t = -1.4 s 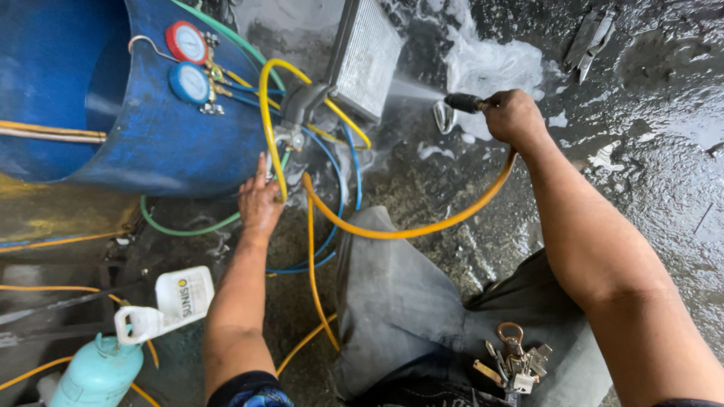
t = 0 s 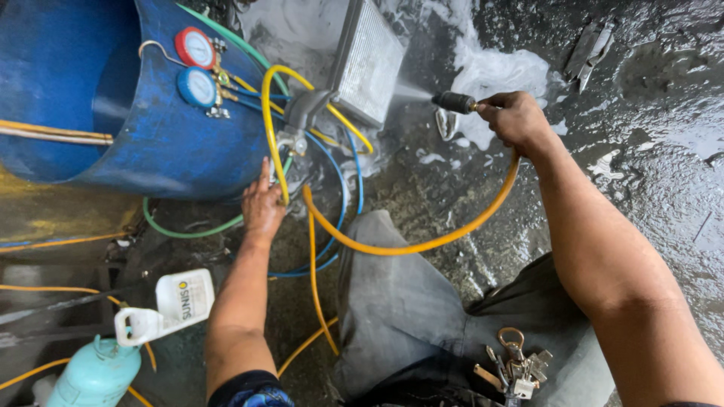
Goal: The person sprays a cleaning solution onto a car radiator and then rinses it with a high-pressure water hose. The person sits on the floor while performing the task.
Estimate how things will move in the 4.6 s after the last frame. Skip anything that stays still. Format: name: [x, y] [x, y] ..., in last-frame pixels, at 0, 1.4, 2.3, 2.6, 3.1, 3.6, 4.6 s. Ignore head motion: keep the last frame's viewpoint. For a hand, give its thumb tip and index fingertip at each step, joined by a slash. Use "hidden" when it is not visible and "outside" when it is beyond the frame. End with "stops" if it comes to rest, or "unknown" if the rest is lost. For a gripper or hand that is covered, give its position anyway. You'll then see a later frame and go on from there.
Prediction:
black spray nozzle with orange hose: [455, 103] [467, 95] [472, 105] [462, 93] [457, 77] [462, 79] [464, 85]
right hand: [481, 108]/[482, 107] [490, 102]/[488, 102] [492, 111]/[494, 117] [485, 99]/[484, 102] [487, 86]/[481, 90] [489, 87]/[484, 91] [488, 91]/[486, 96]

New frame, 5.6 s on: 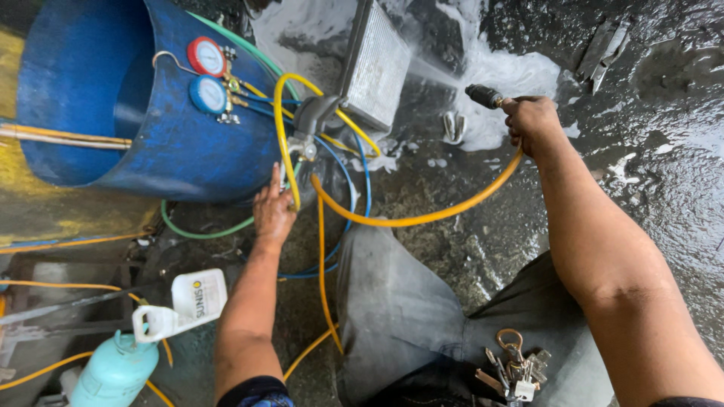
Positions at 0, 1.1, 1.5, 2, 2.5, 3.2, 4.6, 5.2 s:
black spray nozzle with orange hose: [484, 96] [473, 76] [478, 94] [479, 101] [474, 108] [481, 113] [380, 170] [412, 104]
silver finned radiator core: [377, 68] [378, 65] [380, 67] [383, 66] [379, 67] [382, 59] [339, 47] [343, 39]
thin yellow charging hose: [285, 77] [287, 75] [288, 75] [290, 71] [289, 70] [293, 66] outside outside
left hand: [290, 208]/[296, 191] [294, 209]/[300, 188] [292, 207]/[300, 184] [293, 205]/[302, 181] [293, 203]/[301, 182] [295, 201]/[302, 182] [274, 105]/[264, 98] [272, 43]/[269, 48]
right hand: [504, 101]/[504, 110] [500, 90]/[496, 93] [505, 98]/[502, 103] [502, 106]/[501, 112] [505, 112]/[505, 117] [502, 115]/[504, 120] [426, 201]/[425, 176] [447, 127]/[456, 115]

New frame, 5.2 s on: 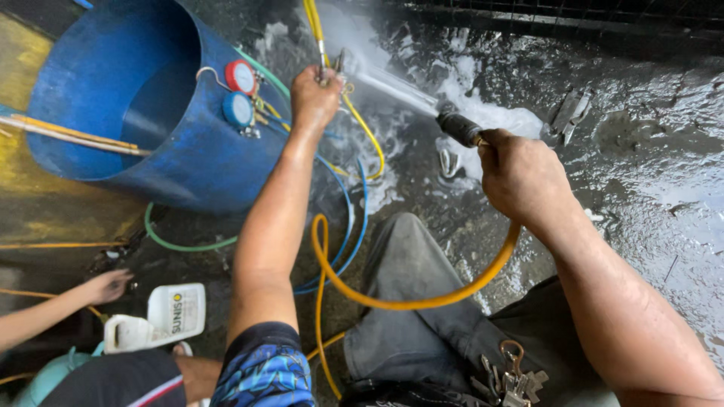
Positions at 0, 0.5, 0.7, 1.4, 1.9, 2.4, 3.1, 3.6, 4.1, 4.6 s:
black spray nozzle with orange hose: [459, 128] [462, 119] [484, 116] [487, 106] [478, 113] [462, 127] [455, 132] [457, 133] [483, 114] [450, 134]
silver finned radiator core: [394, 84] [411, 76] [407, 79] [398, 79] [402, 80] [403, 82] [403, 82] [403, 84] [396, 89] [399, 89]
thin yellow charging hose: [313, 20] [371, 105] [314, 52] [279, 54] [323, 72] [322, 72] [322, 72] [320, 72] [314, 78] [313, 77]
left hand: [339, 75]/[334, 78] [370, 4]/[362, 27] [373, 9]/[353, 8] [302, 26]/[315, 56] [301, 30]/[312, 59] [294, 30]/[310, 62] [294, 26]/[309, 62] [291, 30]/[308, 64] [286, 34]/[306, 71] [286, 38]/[303, 69]
right hand: [486, 146]/[488, 142] [502, 155]/[503, 136] [511, 130]/[513, 130] [516, 116]/[514, 110] [503, 129]/[504, 128] [484, 141]/[485, 140] [477, 145]/[477, 145] [482, 140]/[482, 140] [500, 131]/[503, 129] [477, 147]/[478, 141]

